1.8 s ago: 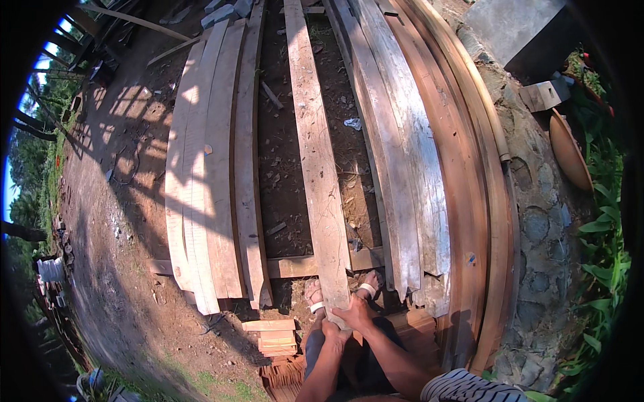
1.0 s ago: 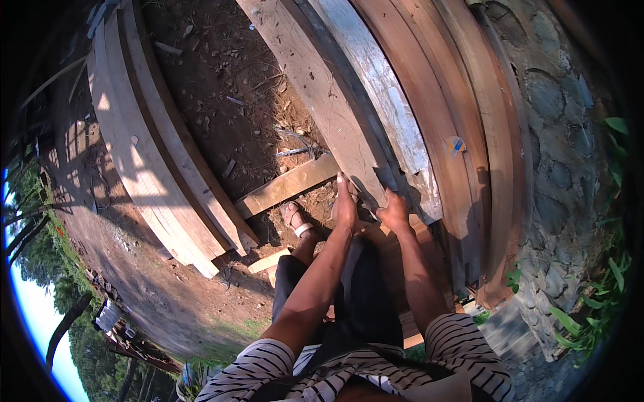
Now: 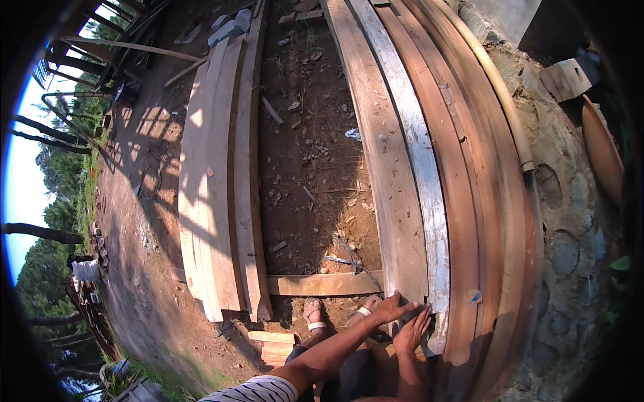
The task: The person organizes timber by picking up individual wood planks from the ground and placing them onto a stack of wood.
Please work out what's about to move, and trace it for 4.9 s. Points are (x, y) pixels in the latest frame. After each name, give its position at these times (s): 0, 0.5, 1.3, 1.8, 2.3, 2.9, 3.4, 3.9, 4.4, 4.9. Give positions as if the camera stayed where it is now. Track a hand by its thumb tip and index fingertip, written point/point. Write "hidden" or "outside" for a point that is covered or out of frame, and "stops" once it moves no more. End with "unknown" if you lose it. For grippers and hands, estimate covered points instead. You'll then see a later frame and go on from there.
long weathered plank with a notched end: (387, 141) (380, 125) stops
long narrow plank with a dark knot: (245, 156) (245, 156) (264, 189) (265, 187) (263, 182) (260, 188) (260, 191) (260, 187) (255, 172) (266, 153)
left hand: (416, 303)/(396, 294) (371, 305)/(367, 301) (258, 318)/(265, 313) (259, 317)/(265, 314) (266, 313)/(271, 317) (272, 313)/(270, 314) (276, 315)/(272, 317) (272, 314)/(269, 316) (280, 322)/(275, 327) (288, 341)/(288, 338)
right hand: (398, 324)/(422, 308) (399, 325)/(415, 309) (346, 357)/(351, 344) (342, 357)/(352, 347) (330, 356)/(338, 351) (342, 358)/(352, 350) (349, 358)/(362, 347) (348, 361)/(359, 351) (342, 362)/(355, 353) (317, 351)/(329, 346)

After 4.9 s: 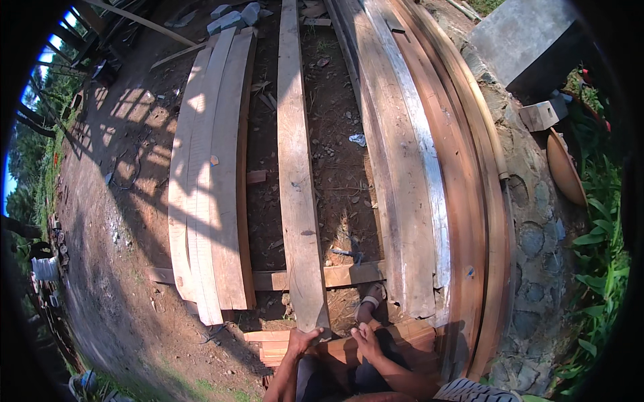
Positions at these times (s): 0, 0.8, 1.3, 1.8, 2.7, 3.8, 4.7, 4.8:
long narrow plank with a dark knot: (293, 146) (454, 152) (445, 162) (430, 167) (427, 129) stops
left hand: (322, 329)/(317, 327) (457, 320)/(456, 323) (454, 307)/(451, 307) (449, 309)/(445, 303) (231, 336)/(233, 338) (228, 289)/(231, 296) (265, 42)/(267, 51) (264, 42)/(267, 51)
right hand: (354, 332)/(360, 327) (473, 313)/(498, 287) (455, 296)/(481, 272) (445, 299)/(459, 273) (358, 356)/(373, 339) (374, 281)/(382, 270) (310, 6)/(309, 14) (310, 4)/(308, 13)

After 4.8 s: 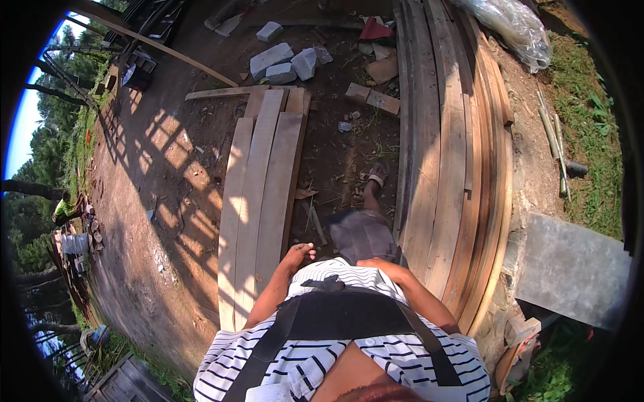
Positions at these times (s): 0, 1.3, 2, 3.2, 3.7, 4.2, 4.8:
short wooden block with a hole: (373, 98) (377, 111) (373, 110) (368, 120) stops
left hand: (310, 242)/(312, 245) (352, 92)/(353, 95) (336, 102)/(334, 104) (305, 335)/(317, 326) (356, 358)/(364, 351) outside (272, 401)/(278, 400)
right hand: (360, 267)/(355, 272) (363, 99)/(364, 97) (364, 109)/(370, 104) (311, 265)/(311, 255) (299, 294)/(303, 285) (301, 368)/(299, 358) (336, 353)/(342, 348)

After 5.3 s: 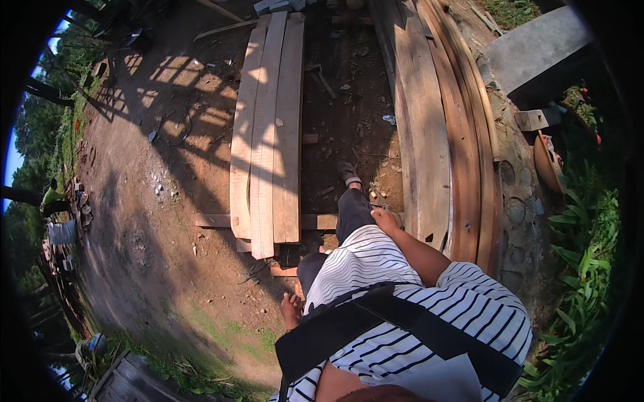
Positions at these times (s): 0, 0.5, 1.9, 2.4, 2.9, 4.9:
left hand: (284, 292)/(289, 298) (268, 295)/(271, 295) (292, 267)/(291, 270) (357, 243)/(350, 243) (336, 247)/(330, 251) unknown
right hand: (371, 211)/(372, 212) (387, 267)/(389, 269) (408, 255)/(418, 266) (453, 269)/(445, 255) (450, 247)/(446, 245) (306, 239)/(296, 240)

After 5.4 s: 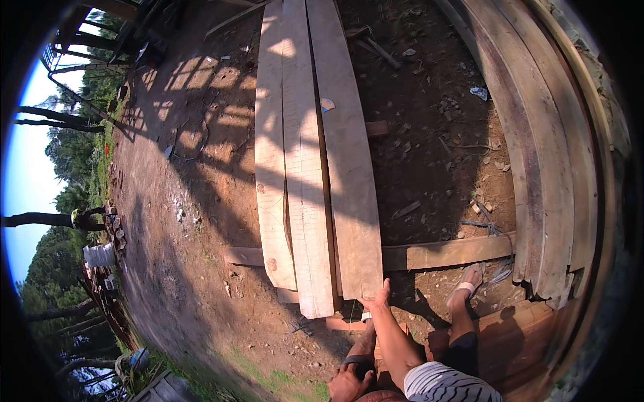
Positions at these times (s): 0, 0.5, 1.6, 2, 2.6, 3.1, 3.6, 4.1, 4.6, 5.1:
wide pale plank with a sticker: (344, 106) (342, 106) (517, 3) outside hidden outside outside outside (538, 86) (496, 144)
right hand: (387, 277)/(370, 272) (365, 273)/(382, 276) (614, 183)/(590, 211) unknown

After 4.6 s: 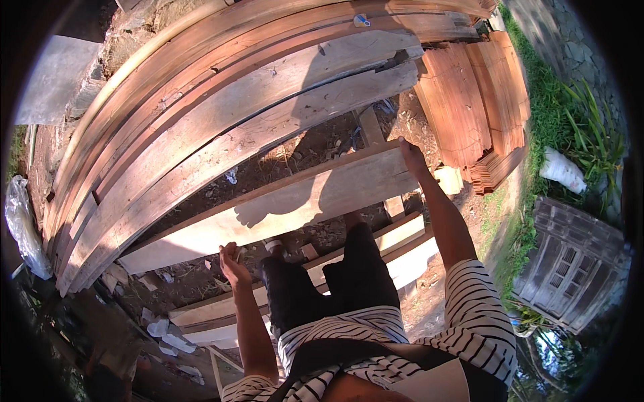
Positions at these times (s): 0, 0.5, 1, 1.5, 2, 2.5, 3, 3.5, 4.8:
wide pale plank with a sticker: (282, 206) (299, 167) (264, 169) (219, 195) (246, 184) stops
left hand: (219, 248)/(231, 242) (240, 203)/(245, 196) (241, 196)/(249, 187) (201, 234)/(213, 222) (223, 252)/(218, 258) (408, 288)/(414, 283) (382, 316)/(372, 309) (478, 262)/(478, 256) (438, 247)/(432, 237)
right hand: (400, 138)/(400, 150) (372, 119)/(373, 125) (354, 129)/(376, 120) (347, 139)/(340, 144) (299, 182)/(309, 186) (354, 150)/(355, 137) (428, 137)/(433, 136) (465, 156)/(457, 148) (492, 200)/(476, 188)

